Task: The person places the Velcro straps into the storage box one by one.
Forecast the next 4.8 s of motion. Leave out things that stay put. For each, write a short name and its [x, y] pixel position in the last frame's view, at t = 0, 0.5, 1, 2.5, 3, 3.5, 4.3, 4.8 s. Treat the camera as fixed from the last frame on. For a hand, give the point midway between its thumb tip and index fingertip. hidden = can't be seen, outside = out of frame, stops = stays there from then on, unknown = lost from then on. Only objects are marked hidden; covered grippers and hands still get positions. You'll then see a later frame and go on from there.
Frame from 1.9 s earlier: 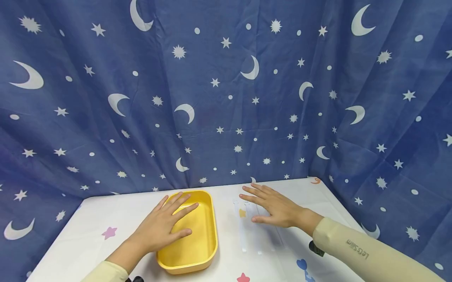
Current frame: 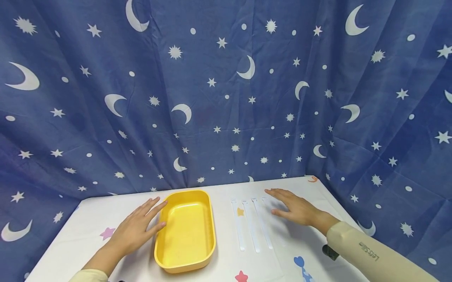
right hand: [267, 201] [271, 205] [270, 209] [270, 213] stops

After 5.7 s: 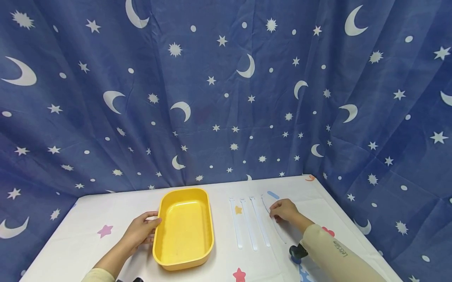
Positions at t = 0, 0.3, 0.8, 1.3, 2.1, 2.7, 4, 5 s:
white Velcro strap: [273, 219] [270, 220] [268, 220] [268, 217] [262, 215] [255, 214] [231, 214] [218, 218]
right hand: [270, 213] [268, 214] [266, 212] [265, 206] [259, 203] [252, 203] [229, 202] [217, 206]

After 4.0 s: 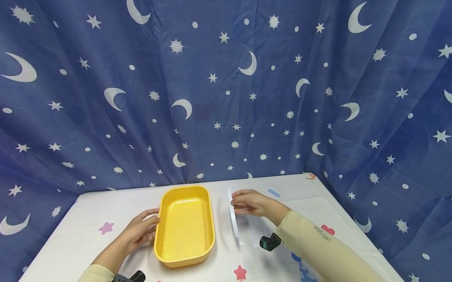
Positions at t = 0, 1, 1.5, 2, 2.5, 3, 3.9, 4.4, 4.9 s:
white Velcro strap: [232, 212] [219, 215] [214, 216] [207, 217] [202, 219] [197, 219] [186, 222] [181, 224] [179, 228]
right hand: [230, 200] [218, 204] [213, 204] [205, 207] [200, 209] [195, 209] [184, 211] [180, 214] [179, 217]

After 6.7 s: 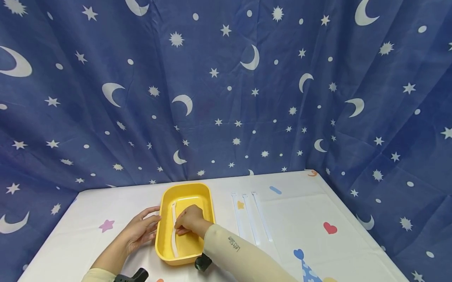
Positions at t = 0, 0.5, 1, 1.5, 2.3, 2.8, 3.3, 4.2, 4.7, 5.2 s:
right hand: [175, 227] [175, 226] [174, 225] [182, 206] [249, 186] [259, 198] [259, 207] stops

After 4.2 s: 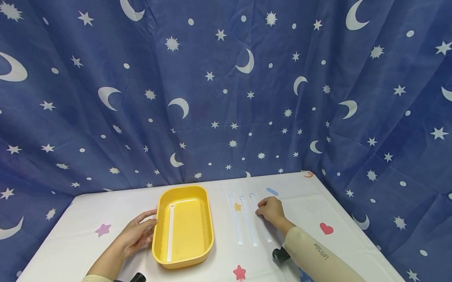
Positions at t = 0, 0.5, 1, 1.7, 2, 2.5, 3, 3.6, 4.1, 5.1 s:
white Velcro strap: [259, 219] [259, 219] [259, 219] [256, 219] [256, 218] [254, 214] [250, 214] [245, 212] [239, 212] [228, 211]
right hand: [257, 210] [257, 209] [256, 209] [254, 206] [254, 205] [253, 203] [248, 201] [245, 199] [240, 199] [228, 198]

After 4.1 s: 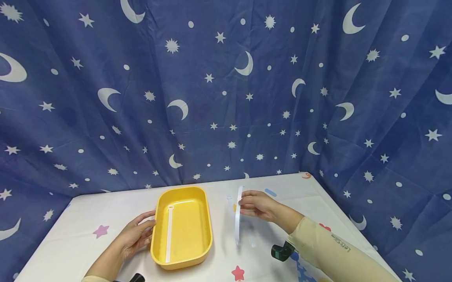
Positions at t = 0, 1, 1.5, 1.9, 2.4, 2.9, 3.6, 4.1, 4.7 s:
white Velcro strap: [238, 213] [227, 211] [223, 213] [217, 212] [209, 213] [202, 215] [193, 222] [187, 226] [181, 228]
right hand: [239, 200] [227, 198] [221, 200] [216, 199] [208, 200] [200, 203] [191, 209] [186, 214] [181, 215]

